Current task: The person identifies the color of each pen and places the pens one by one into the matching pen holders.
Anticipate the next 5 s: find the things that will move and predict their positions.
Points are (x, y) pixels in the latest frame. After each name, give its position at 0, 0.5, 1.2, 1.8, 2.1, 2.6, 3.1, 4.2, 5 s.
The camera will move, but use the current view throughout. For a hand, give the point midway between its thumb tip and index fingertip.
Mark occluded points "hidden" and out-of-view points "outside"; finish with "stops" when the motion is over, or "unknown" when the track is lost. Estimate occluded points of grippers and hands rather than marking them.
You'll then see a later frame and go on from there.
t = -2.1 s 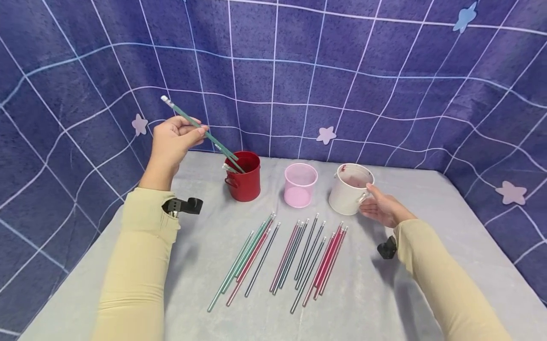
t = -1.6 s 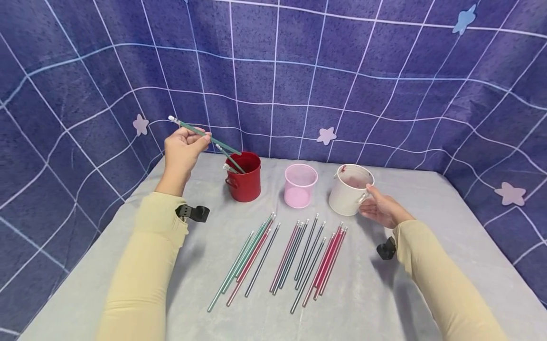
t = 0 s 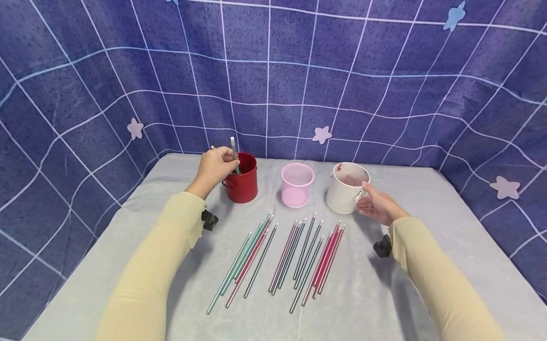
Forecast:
green pencil: (236, 159) (235, 163) (230, 169) stops
green pencil: (229, 273) (229, 273) (229, 273) (229, 273) (229, 273) (229, 273) (230, 272) (239, 230) (240, 207)
left hand: (230, 160) (229, 163) (225, 171) (224, 168) (213, 171) (237, 223) (235, 241) (241, 207) (232, 191)

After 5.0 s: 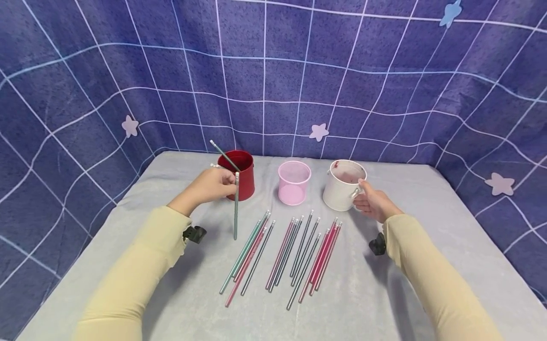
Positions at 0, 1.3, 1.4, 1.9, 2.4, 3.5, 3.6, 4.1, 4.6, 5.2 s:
green pencil: (236, 206) (213, 150) (210, 148) (213, 141) (217, 149) (226, 162) (226, 163) (230, 166) (227, 166) (226, 169)
left hand: (228, 189) (190, 138) (188, 136) (189, 130) (197, 140) (213, 158) (214, 159) (218, 165) (217, 168) (213, 166)

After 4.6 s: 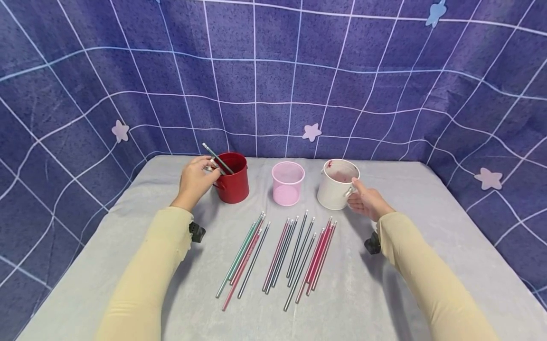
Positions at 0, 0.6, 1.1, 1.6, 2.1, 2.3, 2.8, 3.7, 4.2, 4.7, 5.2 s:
green pencil: (236, 260) (236, 260) (236, 260) (236, 260) (236, 260) (236, 260) (234, 259) (235, 233) (244, 220) (239, 181) (218, 153)
left hand: (210, 170) (206, 169) (209, 188) (226, 229) (234, 244) (236, 244) (238, 244) (239, 222) (243, 203) (232, 174) (209, 150)

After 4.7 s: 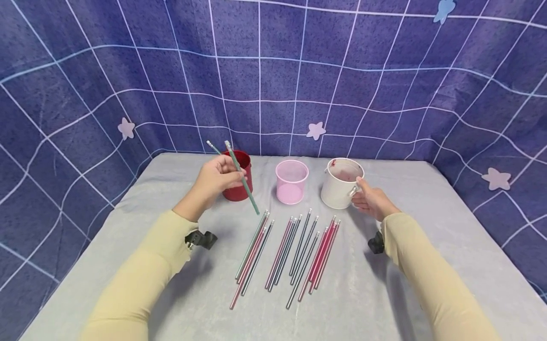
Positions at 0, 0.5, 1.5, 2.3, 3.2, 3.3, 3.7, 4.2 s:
green pencil: (243, 179) (222, 151) (233, 154) (234, 161) (237, 164) (237, 164) (231, 163) (223, 168)
left hand: (236, 172) (213, 148) (225, 149) (228, 158) (232, 163) (232, 164) (224, 164) (214, 166)

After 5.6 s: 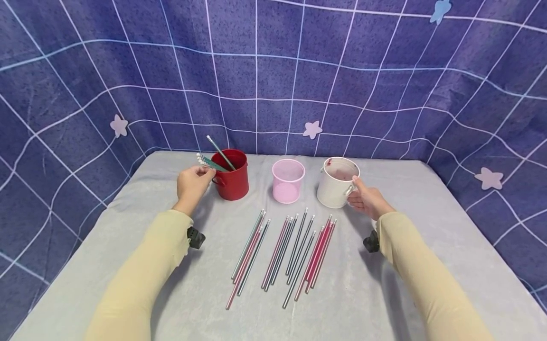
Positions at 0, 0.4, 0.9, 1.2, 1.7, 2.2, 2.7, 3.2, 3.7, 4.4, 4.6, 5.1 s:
green pencil: (248, 242) (248, 242) (248, 242) (248, 242) (248, 245) (249, 237) (249, 209) (242, 180) (229, 151) (218, 144) (222, 146) (224, 152)
left hand: (207, 171) (224, 190) (238, 224) (242, 234) (246, 239) (247, 230) (250, 208) (242, 176) (228, 146) (218, 138) (219, 140) (225, 148)

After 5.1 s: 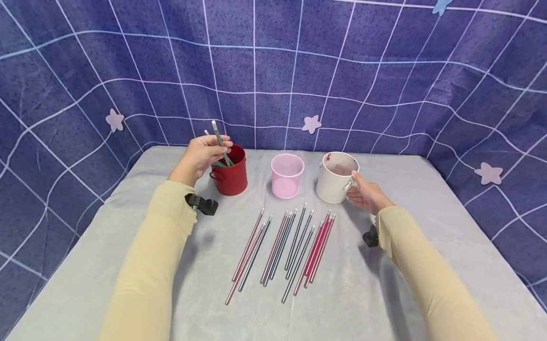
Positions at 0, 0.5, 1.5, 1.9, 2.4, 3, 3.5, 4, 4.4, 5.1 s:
green pencil: (222, 148) (225, 156) (215, 159) stops
red pencil: (249, 244) (249, 244) (249, 244) (249, 244) (249, 244) (249, 244) (247, 244) (245, 244) (245, 240) (251, 226)
left hand: (223, 144) (226, 151) (208, 161) (214, 182) (244, 206) (260, 222) (248, 229) (245, 230) (248, 227) (252, 211)

